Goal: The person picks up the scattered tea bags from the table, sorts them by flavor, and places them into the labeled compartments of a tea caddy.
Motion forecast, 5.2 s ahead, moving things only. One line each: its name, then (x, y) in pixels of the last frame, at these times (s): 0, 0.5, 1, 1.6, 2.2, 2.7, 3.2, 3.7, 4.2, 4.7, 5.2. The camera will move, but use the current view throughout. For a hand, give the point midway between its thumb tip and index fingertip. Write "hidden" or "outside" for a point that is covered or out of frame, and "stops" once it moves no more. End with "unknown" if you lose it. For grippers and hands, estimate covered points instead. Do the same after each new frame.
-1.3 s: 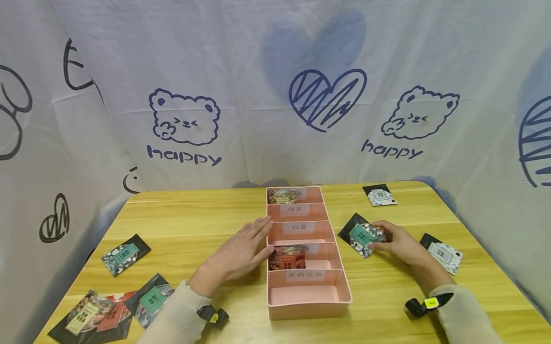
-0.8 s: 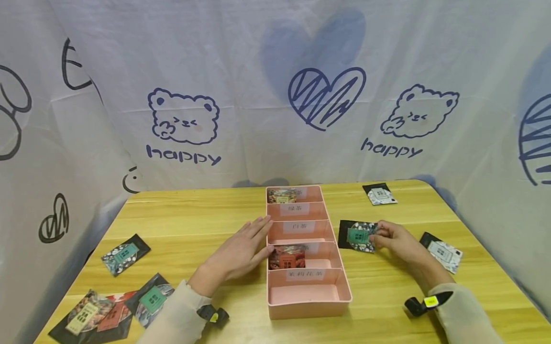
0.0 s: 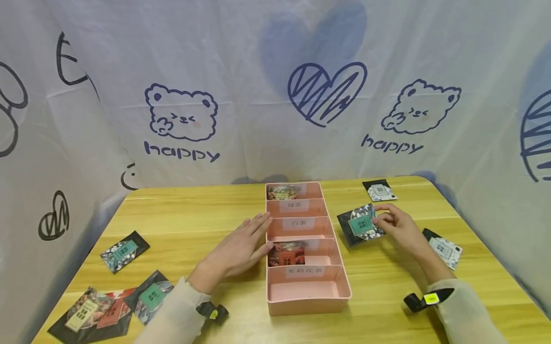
green-labeled floral tea bag: (361, 225) (360, 223) (350, 226) (330, 238) (309, 254) (299, 262) (290, 268) (289, 276) (291, 285) stops
right hand: (366, 211) (362, 205) (352, 206) (330, 217) (306, 230) (296, 239) (289, 248) (284, 256) (283, 265) (284, 265) (300, 248)

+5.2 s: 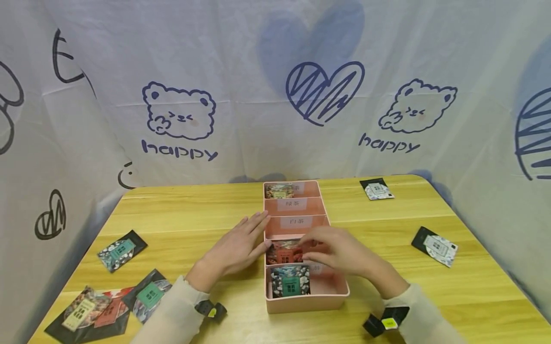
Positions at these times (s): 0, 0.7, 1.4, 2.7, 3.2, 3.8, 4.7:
right hand: (298, 247) (347, 232) (389, 229) (423, 231) (427, 233) (425, 239) (418, 234)

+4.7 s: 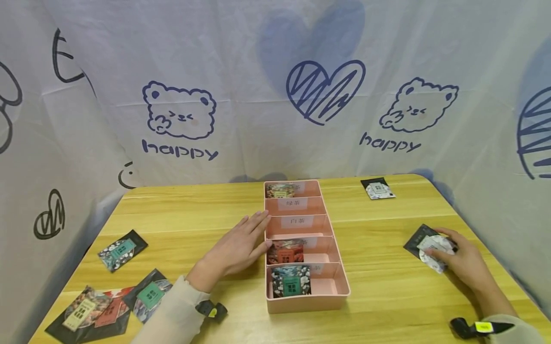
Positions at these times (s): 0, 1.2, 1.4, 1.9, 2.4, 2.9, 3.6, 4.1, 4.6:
white and black tea bag: (430, 247) (395, 234) (387, 230) (365, 222) (341, 214) (315, 212) (294, 213) (289, 216) (286, 222)
right hand: (419, 234) (395, 219) (387, 213) (363, 204) (336, 198) (309, 197) (285, 199) (280, 203) (276, 209)

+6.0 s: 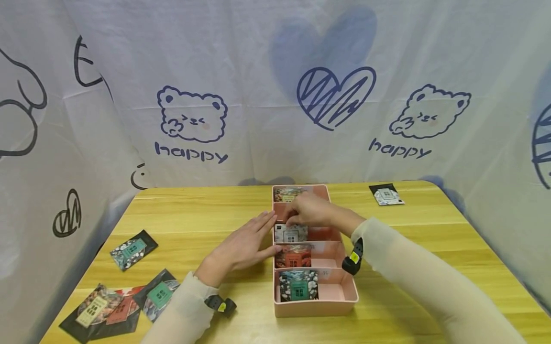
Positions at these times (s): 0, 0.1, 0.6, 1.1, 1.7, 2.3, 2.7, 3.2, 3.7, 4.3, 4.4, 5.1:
white and black tea bag: (387, 195) (387, 195) (387, 195) (387, 195) (387, 195) (387, 195) (384, 192) (384, 193) (384, 194) (376, 196) stops
right hand: (283, 222) (283, 220) (293, 209) (319, 199) (343, 196) (367, 194) (376, 196) (383, 194) (382, 196) (378, 201) (378, 203) (375, 198)

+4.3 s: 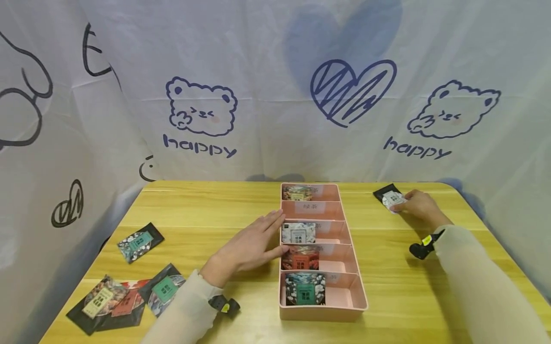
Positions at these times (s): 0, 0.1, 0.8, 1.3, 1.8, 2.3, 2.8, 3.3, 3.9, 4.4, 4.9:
white and black tea bag: (391, 198) (390, 200) (392, 200) (387, 203) (382, 199) (369, 197) (356, 198) (339, 205) (329, 216) (330, 224) (328, 229)
right hand: (392, 202) (391, 205) (388, 200) (388, 192) (382, 186) (368, 181) (355, 183) (337, 189) (323, 201) (323, 207) (322, 212)

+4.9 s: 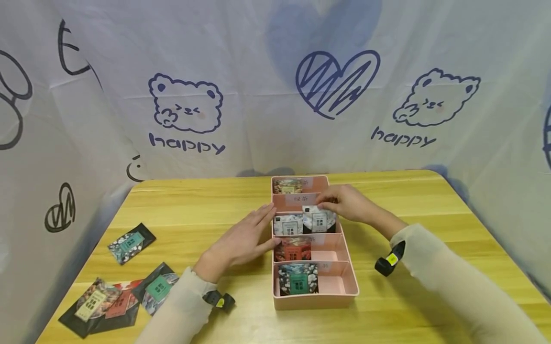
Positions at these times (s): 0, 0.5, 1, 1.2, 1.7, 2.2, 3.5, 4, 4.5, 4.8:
left hand: (276, 220) (275, 220) (276, 220) (276, 220) (276, 220) (275, 220) (272, 225) (241, 240) (205, 255) (186, 265)
right hand: (312, 204) (313, 210) (318, 209) (322, 211) (330, 220) (332, 235) (332, 242) (332, 242) unknown

